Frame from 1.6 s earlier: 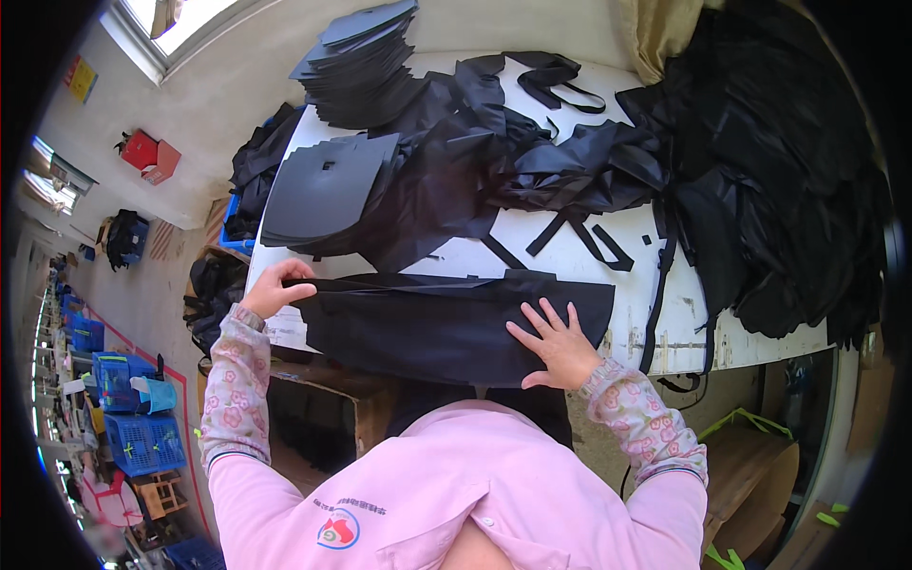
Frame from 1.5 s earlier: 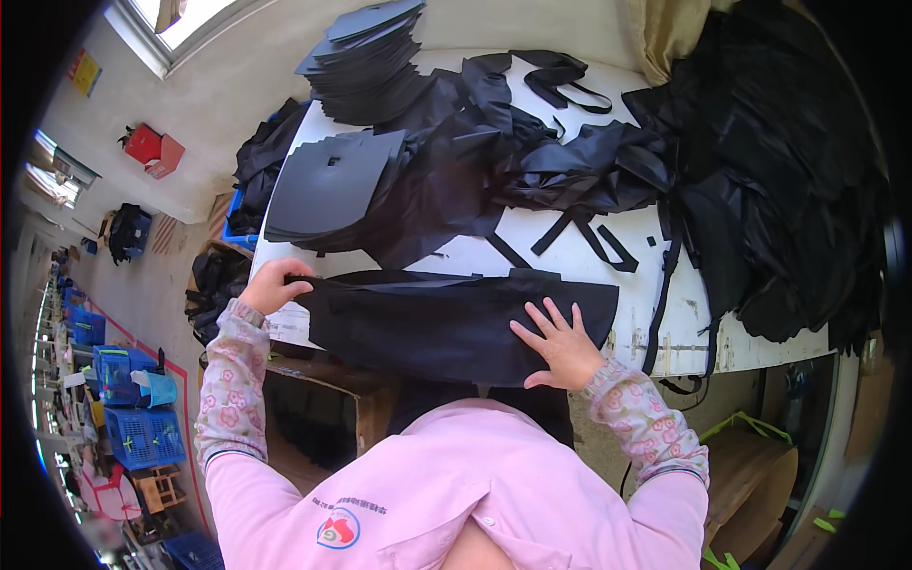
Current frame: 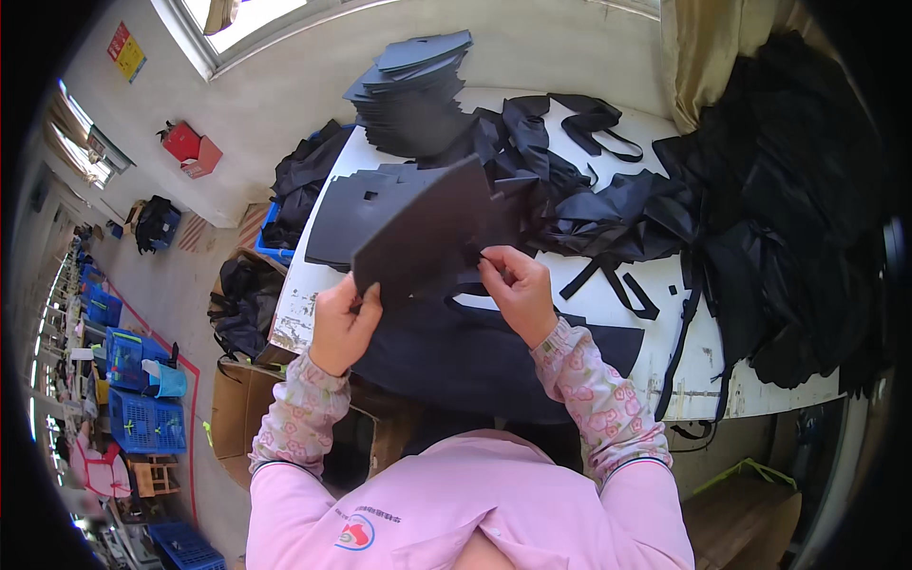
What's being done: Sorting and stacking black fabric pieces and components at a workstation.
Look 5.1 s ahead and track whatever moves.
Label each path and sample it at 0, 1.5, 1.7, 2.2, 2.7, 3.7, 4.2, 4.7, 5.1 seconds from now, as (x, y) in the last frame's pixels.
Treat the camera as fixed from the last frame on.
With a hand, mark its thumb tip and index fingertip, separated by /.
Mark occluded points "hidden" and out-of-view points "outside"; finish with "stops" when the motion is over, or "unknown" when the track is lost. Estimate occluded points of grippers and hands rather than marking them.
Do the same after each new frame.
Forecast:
long black fabric piece with strap: (483, 244) (483, 244) (483, 244) (483, 244) (483, 244) (524, 219) (456, 385) (475, 363) (480, 362)
dark gray slotted panel: (423, 228) (550, 370) (548, 369) (551, 378) (566, 375) (554, 374) stops
left hand: (371, 285)/(376, 262) (325, 296)/(315, 282) (496, 321)/(504, 287) (532, 353)/(564, 319) (525, 410)/(549, 357) (471, 221)/(484, 196) (300, 345)/(314, 334) (371, 321)/(364, 308) (341, 307)/(334, 307)
right hand: (481, 273)/(481, 265) (567, 339)/(561, 312) (565, 347)/(561, 310) (565, 347)/(566, 313) (564, 271)/(568, 260) (580, 244)/(579, 237) (602, 450)/(587, 435) (593, 345)/(589, 333) (546, 397)/(539, 352)

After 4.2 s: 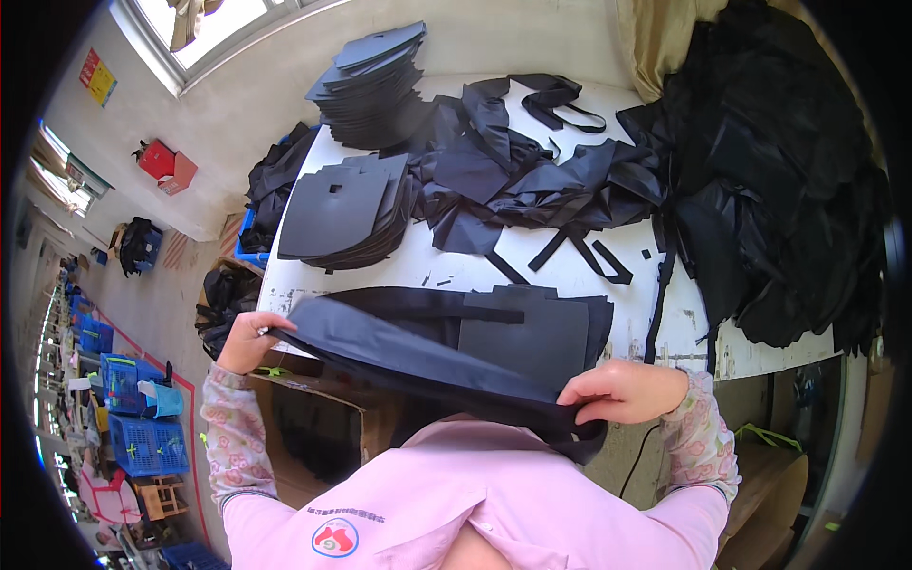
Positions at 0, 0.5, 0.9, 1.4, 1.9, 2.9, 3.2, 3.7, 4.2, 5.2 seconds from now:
long black fabric piece with strap: (428, 363) (451, 344) (455, 342) (422, 352) stops
dark gray slotted panel: (332, 211) (332, 211) (332, 211) (334, 209) (323, 207) (454, 312) (472, 326) (524, 347) (522, 355) (548, 344)
left hand: (279, 340)/(291, 328) (349, 313)/(341, 301) (318, 301)/(311, 302) (361, 240)/(346, 209) (318, 231)/(317, 210) (446, 290)/(449, 275) (367, 272)/(365, 266) (412, 290)/(410, 262) (505, 332)/(534, 301) (515, 373)/(531, 321)
right hand: (582, 418)/(565, 404) (568, 316)/(563, 305) (526, 372)/(514, 327) (446, 286)/(438, 267) (443, 271)/(444, 270) (474, 282)/(455, 283) (509, 298)/(500, 276) (548, 320)/(543, 290) (539, 325)/(536, 287) (555, 172)/(560, 175)

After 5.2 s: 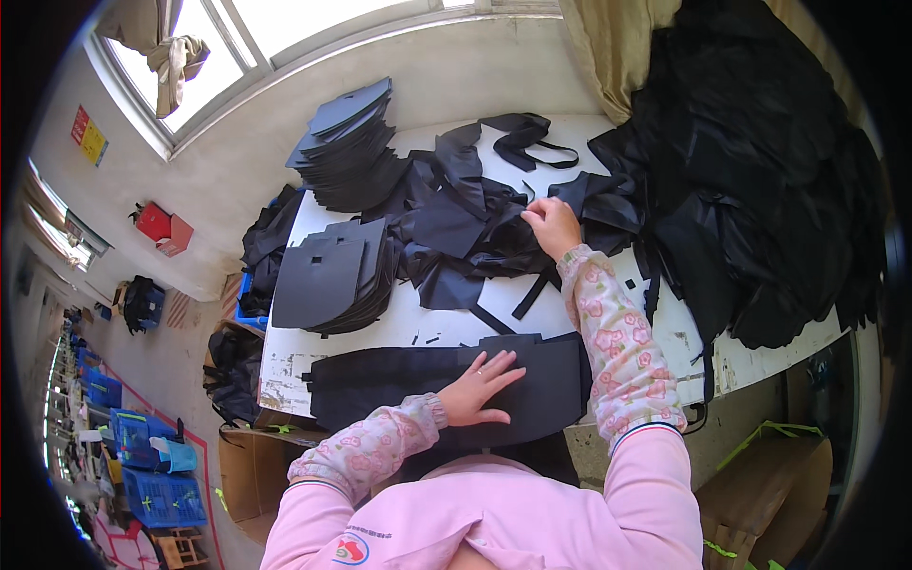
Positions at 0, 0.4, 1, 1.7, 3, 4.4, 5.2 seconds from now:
long black fabric piece with strap: (506, 242) (431, 243) (349, 286) (309, 400) (434, 314) (448, 394) (408, 418)
dark gray slotted panel: (534, 388) (503, 404) (503, 404) (503, 404) (503, 404) (503, 404) hidden
left hand: (508, 417)/(518, 365) (449, 250)/(410, 202) (266, 271)/(271, 262) (222, 372)/(218, 377) (378, 317)/(371, 297) (310, 374)/(305, 369) (337, 321)/(326, 288)
right hand: (526, 215)/(532, 217) (382, 204)/(379, 193) (471, 287)/(455, 263) (382, 363)/(356, 347) (441, 375)/(454, 366) (522, 422)/(509, 375) (422, 355)/(422, 351)

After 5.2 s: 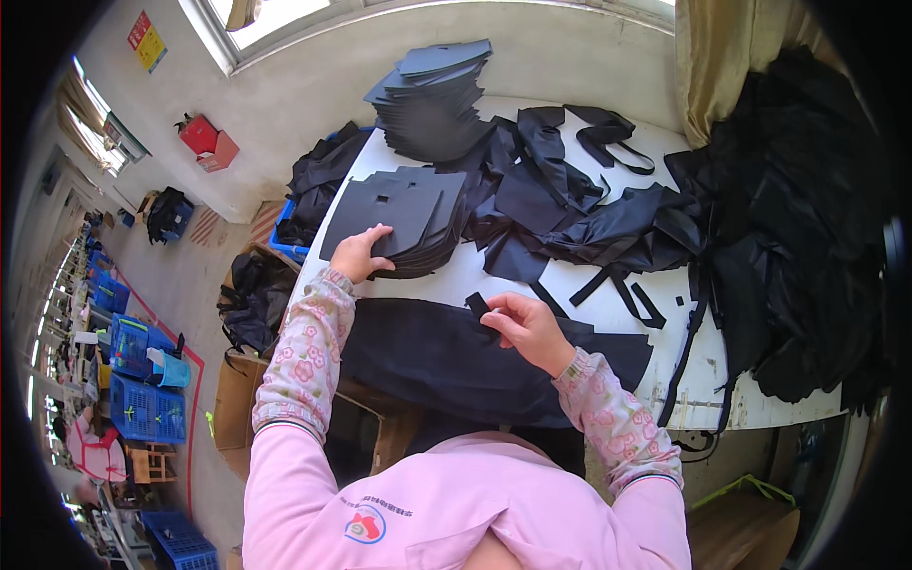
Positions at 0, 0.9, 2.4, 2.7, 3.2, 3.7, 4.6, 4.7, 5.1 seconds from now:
long black fabric piece with strap: (613, 228) (613, 228) (613, 228) (613, 228) (613, 228) (611, 217) (402, 267) (399, 271) (423, 273)
dark gray slotted panel: (380, 214) (499, 348) (558, 382) (561, 383) (580, 378) (565, 379) stops
left hand: (391, 266)/(387, 229) (477, 327)/(477, 292) (539, 357)/(570, 335) (540, 357)/(573, 334) (538, 410)/(569, 360) (528, 300)/(519, 250) (341, 201)/(356, 198) (336, 203)/(347, 202) (410, 300)/(400, 299)
right hand: (485, 319)/(484, 315) (494, 308)/(485, 305) (575, 354)/(575, 321) (580, 349)/(577, 322) (597, 311)/(605, 292) (563, 222)/(574, 220) (518, 258)/(514, 223) (510, 264)/(502, 236) (524, 218)/(528, 210)

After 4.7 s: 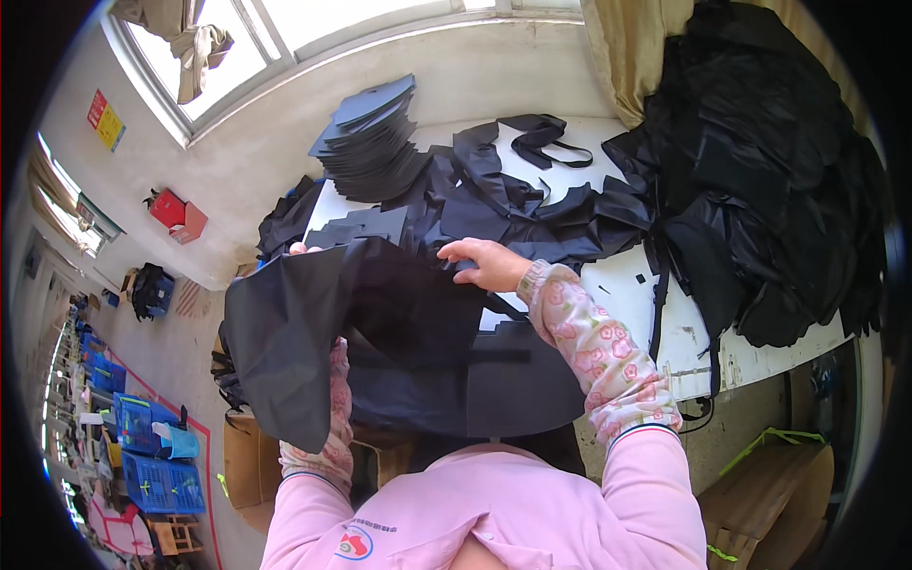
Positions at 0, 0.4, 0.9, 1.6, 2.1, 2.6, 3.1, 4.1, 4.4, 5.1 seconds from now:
long black fabric piece with strap: (349, 309) (370, 307) (400, 292) (440, 425) (449, 384) (422, 380) (367, 394) stops
dark gray slotted panel: (356, 228) (356, 228) (356, 228) (356, 228) (356, 228) (356, 228) (333, 267) (440, 350) (406, 363) (446, 373)
left hand: (285, 259)/(292, 257) (373, 335)/(366, 336) (402, 288)/(394, 270) (318, 401)/(311, 393) (352, 366)/(345, 353) (316, 347)/(310, 356) (351, 314)/(339, 284) (401, 377)/(394, 305) (426, 338)/(427, 322) (303, 314)/(293, 330)
right hand: (456, 282)/(442, 258) (452, 237)/(455, 229) (449, 320)/(458, 308) (572, 387)/(575, 377) (526, 403)/(512, 364) (499, 374)/(482, 333) (431, 329)/(431, 327) (438, 312)/(433, 312) (438, 344)/(430, 346) (473, 331)/(467, 315)

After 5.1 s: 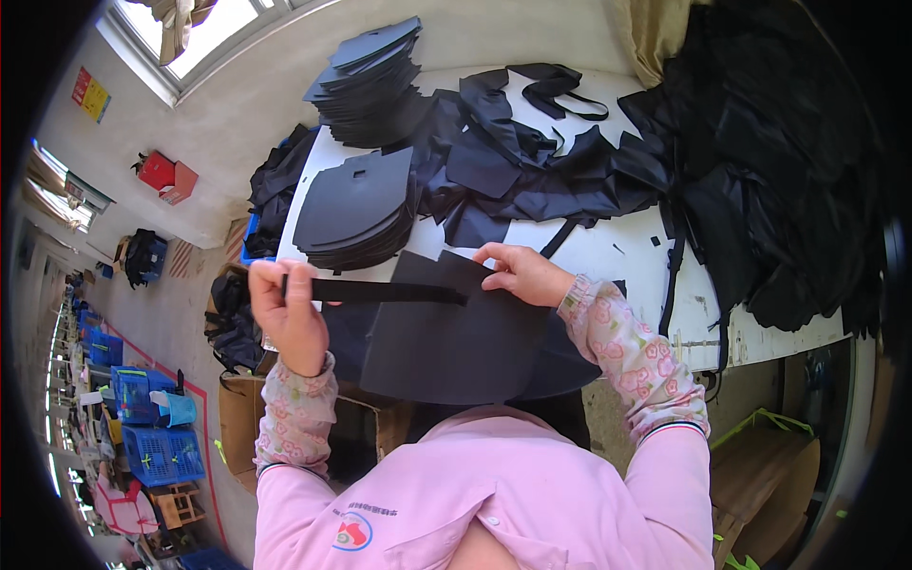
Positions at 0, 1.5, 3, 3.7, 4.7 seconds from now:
long black fabric piece with strap: hidden hidden (451, 200) (437, 309) (485, 395)
dark gray slotted panel: (456, 331) (527, 347) (528, 319) stops
left hand: (299, 267)/(287, 285) (527, 308)/(536, 278) (406, 195)/(374, 142) (342, 250)/(344, 237) (372, 410)/(371, 387)
right hand: (485, 285)/(477, 267) (557, 304)/(541, 266) (505, 162)/(495, 150) (498, 437)/(495, 420) (622, 351)/(618, 342)

